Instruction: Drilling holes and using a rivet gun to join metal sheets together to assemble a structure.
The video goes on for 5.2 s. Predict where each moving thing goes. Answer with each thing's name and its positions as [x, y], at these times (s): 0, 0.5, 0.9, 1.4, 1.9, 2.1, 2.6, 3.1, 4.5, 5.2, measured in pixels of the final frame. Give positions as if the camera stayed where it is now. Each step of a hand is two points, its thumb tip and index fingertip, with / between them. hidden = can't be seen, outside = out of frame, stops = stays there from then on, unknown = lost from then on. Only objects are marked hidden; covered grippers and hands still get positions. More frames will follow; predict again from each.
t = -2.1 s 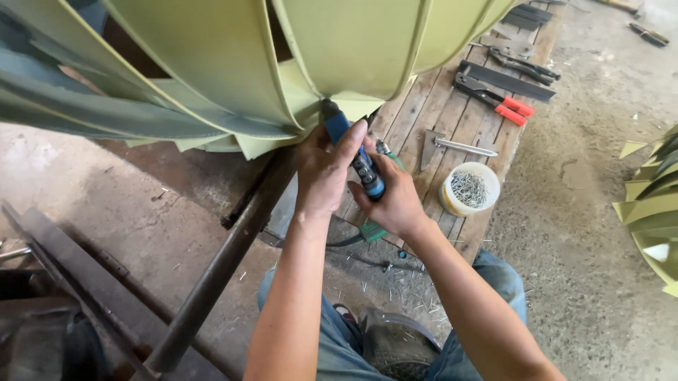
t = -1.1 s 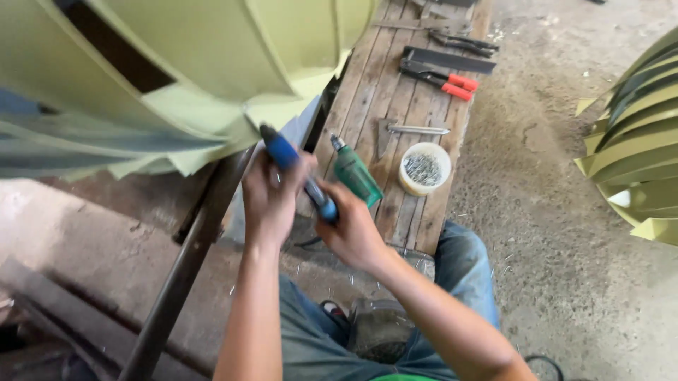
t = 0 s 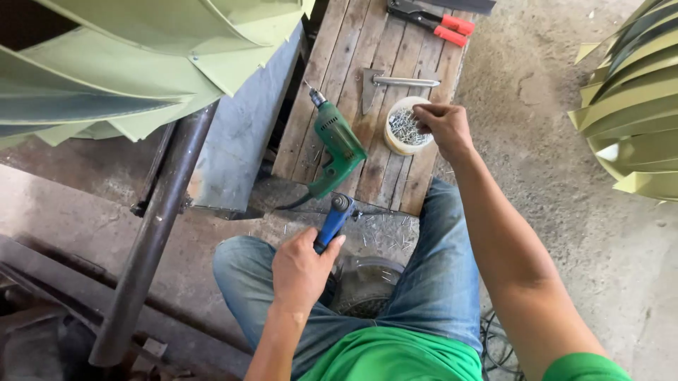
blue hand rivet gun: [333, 222] [355, 220] [354, 222] [355, 207] [348, 197] [361, 211] [350, 229] [358, 231] stops
left hand: [340, 237]/[320, 245] [362, 236]/[339, 239] [359, 237]/[339, 239] [361, 223]/[340, 231] [369, 233]/[341, 212] [355, 268]/[337, 243] [360, 279]/[344, 276] [349, 264]/[330, 255] [342, 274]/[325, 269] [347, 283]/[331, 276]
right hand: [416, 109]/[413, 107] [388, 188]/[383, 183] [383, 196]/[380, 191] [350, 226]/[343, 232] [355, 223]/[343, 230] [365, 225]/[360, 232] [364, 233]/[361, 239] [379, 229]/[379, 226] [381, 199]/[385, 198] [354, 255]/[344, 234]

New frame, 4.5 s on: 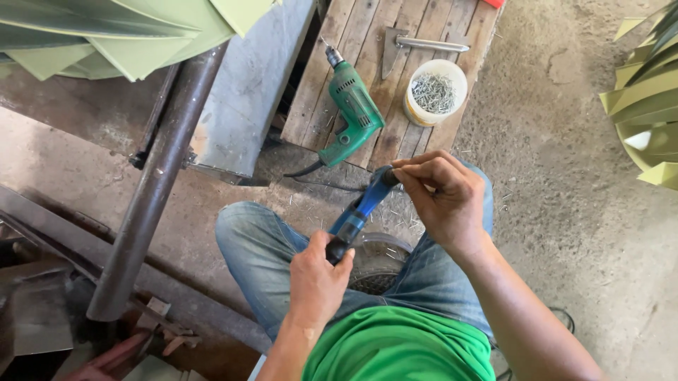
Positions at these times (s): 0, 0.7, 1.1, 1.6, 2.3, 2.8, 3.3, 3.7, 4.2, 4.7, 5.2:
blue hand rivet gun: [362, 208] [370, 207] [377, 204] [410, 177] [373, 131] stops
pale green bladed metal turbine ventilator: [122, 32] [122, 32] [122, 32] [122, 32] outside outside outside outside outside [61, 34] [63, 40]
small silver rivet: [393, 167] [395, 158] [369, 152] hidden hidden hidden hidden hidden hidden hidden hidden
left hand: [351, 250]/[333, 244] [357, 259]/[340, 251] [366, 253]/[352, 248] [378, 212]/[368, 201] [200, 91]/[222, 72] outside [36, 28]/outside [60, 58]/[32, 67] [36, 73]/[19, 75] [204, 109]/[192, 100] [148, 154]/[161, 151]
right hand: [401, 174]/[405, 173] [364, 232]/[356, 209] [377, 223]/[373, 209] [420, 181]/[420, 175] [305, 16]/[275, 20] [303, 8]/[275, 11] [319, 6]/[291, 13] [324, 3]/[297, 9] [322, 10]/[293, 14] [250, 109]/[237, 67] [285, 53]/[283, 45]

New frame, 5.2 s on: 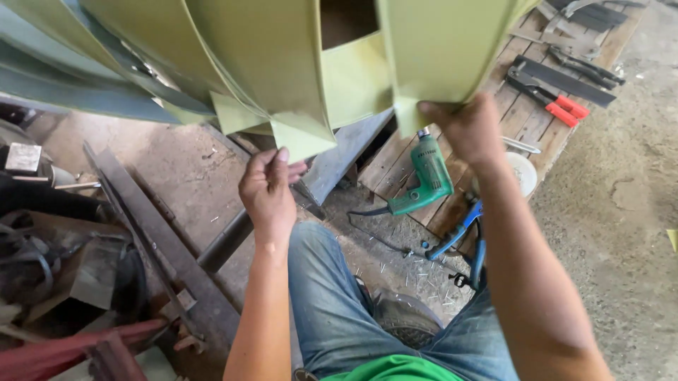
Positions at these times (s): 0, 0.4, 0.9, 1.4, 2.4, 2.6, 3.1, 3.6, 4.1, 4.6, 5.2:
green electric drill: [429, 175] [429, 175] [429, 175] [429, 175] [429, 175] [429, 175] [429, 175] [435, 178] [447, 177] [451, 235] [423, 220]
pale green bladed metal turbine ventilator: [265, 58] [271, 55] [289, 71] [296, 82] [307, 87] [305, 86] [304, 79] [298, 78] [296, 70] [277, 62] [284, 63]
left hand: [284, 153]/[290, 153] [283, 144]/[280, 144] [368, 122]/[362, 111] [366, 117]/[365, 107] [383, 113]/[361, 98] [378, 113]/[364, 99] [385, 113]/[365, 101] [379, 116]/[367, 109] [377, 121]/[363, 114] [376, 119]/[372, 120] [379, 124]/[376, 120]
right hand: [420, 106]/[417, 99] [389, 117]/[401, 91] [389, 113]/[404, 95] [381, 110]/[410, 91] [385, 116]/[410, 91] [384, 117]/[411, 92] [389, 115]/[416, 93] [412, 201]/[417, 211] [446, 185]/[446, 185] [440, 282]/[472, 228] [409, 269]/[447, 209]

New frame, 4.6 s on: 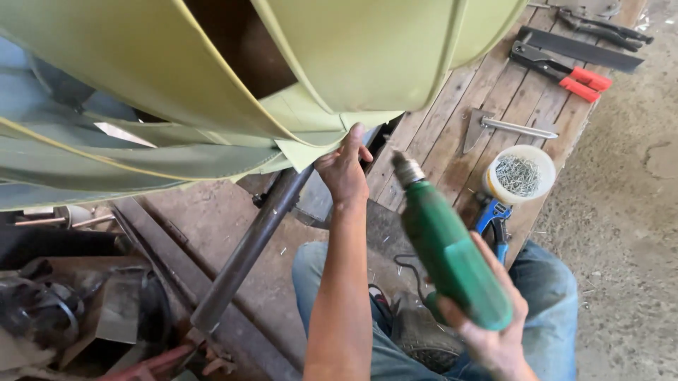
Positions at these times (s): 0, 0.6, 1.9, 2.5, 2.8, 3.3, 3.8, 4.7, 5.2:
blue hand rivet gun: [493, 222] [493, 222] [493, 222] [493, 222] [493, 222] [486, 225] [489, 258] [469, 196] [397, 159]
green electric drill: [450, 249] [416, 239] [402, 231] [466, 251] [449, 194] [451, 183] stops
pale green bladed metal turbine ventilator: [244, 83] [253, 80] [264, 105] [248, 93] [257, 84] [258, 83] [239, 81] [243, 81] [252, 80]
small silver rivet: hidden hidden hidden hidden hidden hidden hidden [422, 140] [356, 116]
right hand: [443, 304]/[474, 238] [407, 294]/[441, 225] [392, 278]/[426, 217] [466, 286]/[484, 244] [464, 193]/[441, 181] [463, 234]/[505, 229] [493, 237]/[506, 235] [448, 202]/[462, 192] [386, 175]/[399, 169]

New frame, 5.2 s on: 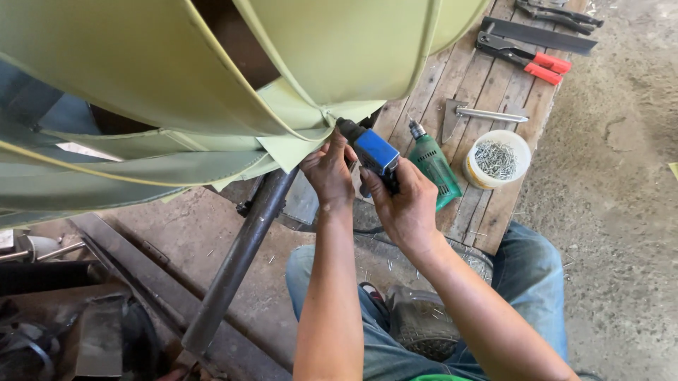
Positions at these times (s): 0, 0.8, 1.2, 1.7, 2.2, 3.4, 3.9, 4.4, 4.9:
blue hand rivet gun: [376, 157] [346, 157] [355, 160] [346, 158] [347, 160] [425, 252] [417, 248] [422, 246] [449, 255]
left hand: [338, 127]/[338, 126] [372, 147]/[359, 140] [369, 155]/[356, 149] [363, 153]/[353, 145] [359, 149]/[348, 146] [426, 265]/[406, 231] [421, 258]/[400, 242] [424, 255]/[418, 255] [443, 283]/[427, 272]
right hand: [366, 173]/[379, 166] [362, 188]/[370, 146] [356, 190]/[365, 165] [353, 187]/[354, 149] [349, 191]/[354, 161] [473, 162]/[475, 159] [517, 163]/[519, 158] [421, 242]/[412, 236] [426, 247]/[420, 256]

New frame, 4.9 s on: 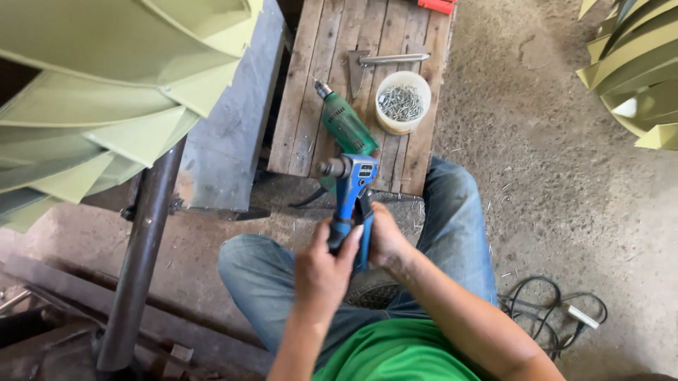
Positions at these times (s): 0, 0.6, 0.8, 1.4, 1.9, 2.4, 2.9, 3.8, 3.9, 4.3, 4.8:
blue hand rivet gun: [353, 201] [336, 199] [330, 212] [336, 200] [348, 210] [331, 199] [339, 202] [341, 205] [340, 203] [341, 205] [331, 196]
small silver rivet: hidden hidden [347, 203] [367, 185] [372, 190] [377, 196] [367, 173] hidden hidden hidden [347, 152]
left hand: [357, 230]/[344, 225] [350, 228]/[345, 235] [327, 237]/[337, 245] [344, 232]/[325, 241] [350, 248]/[324, 247] [326, 229]/[307, 232] [326, 239]/[308, 232] [331, 243]/[312, 242] [328, 242]/[309, 240] [334, 243]/[312, 238] [334, 240]/[309, 241]
right hand: [354, 204]/[349, 213] [349, 207]/[346, 199] [362, 211]/[353, 207] [385, 186]/[375, 182] [353, 212]/[348, 220] [385, 198]/[379, 202] [375, 168]/[367, 164] [364, 178]/[365, 174] [366, 172]/[365, 169] [356, 169]/[357, 162] [383, 161]/[379, 130]

